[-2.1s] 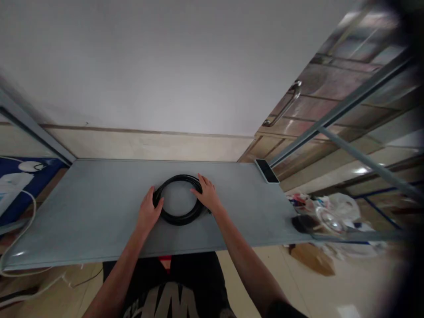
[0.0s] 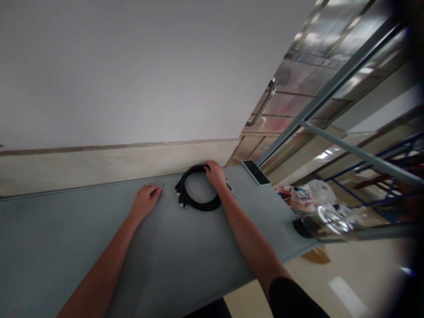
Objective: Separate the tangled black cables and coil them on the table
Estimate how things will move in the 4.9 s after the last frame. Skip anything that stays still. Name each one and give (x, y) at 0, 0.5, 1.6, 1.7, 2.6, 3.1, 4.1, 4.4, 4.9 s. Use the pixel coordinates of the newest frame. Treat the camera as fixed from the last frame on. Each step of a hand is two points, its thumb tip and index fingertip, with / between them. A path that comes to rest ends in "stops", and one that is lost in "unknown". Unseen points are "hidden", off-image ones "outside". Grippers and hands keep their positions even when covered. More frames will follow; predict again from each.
single black cable: hidden hidden (195, 176) (184, 198) (161, 227) (160, 229) (158, 229) (163, 226) (183, 215)
left hand: (161, 189)/(162, 191) (161, 189)/(162, 191) (158, 185)/(162, 185) (149, 180)/(161, 182) (149, 197)/(154, 195) (149, 198)/(153, 197) (149, 203)/(154, 202) (134, 204)/(138, 201) (106, 221)/(109, 223)
right hand: (206, 167)/(204, 165) (205, 168)/(205, 166) (208, 159)/(206, 161) (194, 170)/(195, 175) (165, 201)/(162, 204) (164, 200)/(159, 193) (163, 201)/(159, 200) (174, 200)/(170, 196) (197, 186)/(194, 182)

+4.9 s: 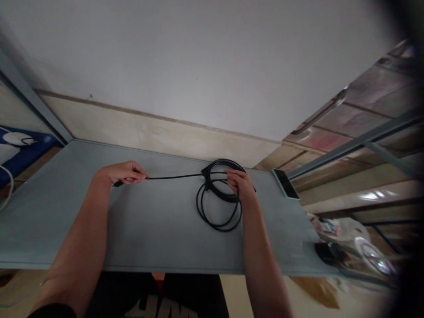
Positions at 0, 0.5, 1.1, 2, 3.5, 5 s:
single black cable: (209, 196) (197, 193) (181, 197) (172, 182) (171, 193) (166, 191)
left hand: (147, 178)/(146, 182) (169, 168)/(175, 165) (174, 171)/(175, 171) unknown
right hand: (227, 175)/(224, 172) (214, 178)/(210, 175) (196, 181)/(190, 175) (224, 173)/(220, 167) (205, 173)/(202, 166) (211, 173)/(209, 166)

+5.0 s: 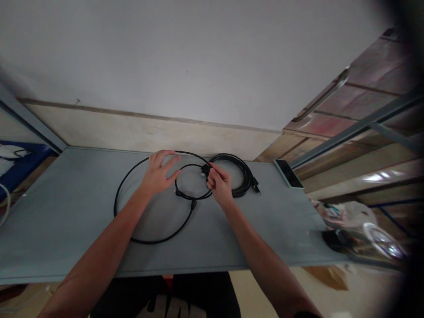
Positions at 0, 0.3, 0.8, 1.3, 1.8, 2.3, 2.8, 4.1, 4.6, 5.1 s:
single black cable: (166, 193) (167, 191) (166, 190) (165, 189) (166, 189) (160, 194) (155, 198) (145, 196) (136, 196) (130, 199)
left hand: (179, 171)/(180, 157) (189, 192)/(185, 191) (186, 184)/(181, 182) (188, 180)/(181, 178) (192, 190)/(188, 194) (168, 163)/(168, 157) (181, 174)/(180, 172) (178, 172)/(180, 170) (162, 157)/(162, 157) (169, 164)/(171, 162)
right hand: (211, 170)/(208, 163) (207, 170)/(205, 161) (208, 169)/(203, 164) (204, 170)/(200, 171) (201, 171)/(200, 168) (202, 172)/(195, 170) (196, 179)/(189, 180) (219, 178)/(212, 175) (227, 173)/(219, 167) (223, 177)/(216, 172)

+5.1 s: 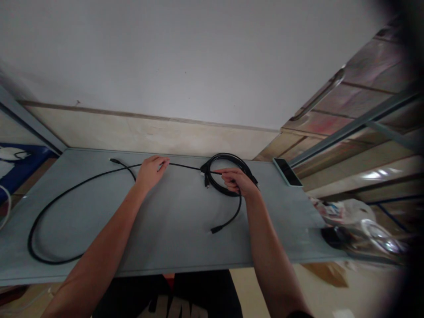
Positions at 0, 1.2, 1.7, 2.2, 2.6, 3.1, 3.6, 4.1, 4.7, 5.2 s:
single black cable: (131, 199) (119, 186) (108, 190) (106, 192) (111, 204) (117, 210) (122, 207) (123, 208) (124, 210) (113, 207)
left hand: (170, 163)/(171, 162) (139, 149)/(137, 148) unknown
right hand: (223, 176)/(216, 171) (228, 178)/(223, 176) (224, 169)/(219, 163) (224, 173)/(216, 170) (222, 172)/(215, 171) (219, 175)/(211, 171) (217, 176)/(211, 171) (214, 172)/(208, 168) (224, 170)/(218, 169) unknown

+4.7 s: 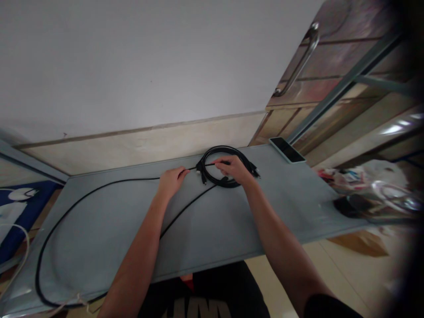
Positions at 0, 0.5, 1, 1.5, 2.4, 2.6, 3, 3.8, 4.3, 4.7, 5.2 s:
single black cable: (126, 225) (116, 224) (130, 207) (128, 204) (134, 211) (133, 214) (147, 202) (181, 202) (187, 205) (185, 207) (188, 227)
left hand: (190, 172)/(187, 175) (174, 165)/(174, 165) (154, 165)/(154, 166) (152, 165)/(154, 162) (170, 169)/(169, 166) (165, 174)/(167, 164) (167, 173)/(166, 167) (172, 169)/(174, 168) (172, 175)/(176, 177) (171, 176)/(173, 182) (184, 184)/(182, 192)

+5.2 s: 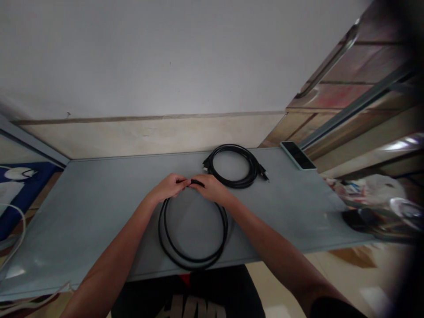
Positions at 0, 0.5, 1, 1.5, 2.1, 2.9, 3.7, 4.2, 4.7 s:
single black cable: (193, 224) (186, 198) (187, 213) (187, 195) (184, 194) (188, 189) (185, 200) (184, 201) (189, 201)
left hand: (191, 180)/(188, 188) (176, 171)/(176, 176) (186, 181)/(188, 185) (179, 172)/(182, 172) (174, 174)/(176, 176) (175, 172)/(177, 173) (174, 172)/(176, 173) (175, 174)/(177, 174) (182, 175)/(185, 175)
right hand: (191, 185)/(190, 186) (206, 174)/(208, 177) (196, 181)/(196, 187) (210, 162)/(210, 170) (205, 168)/(201, 166) (216, 158)/(213, 164) (198, 176)/(197, 180) (199, 175)/(196, 176) (206, 166)/(202, 166)

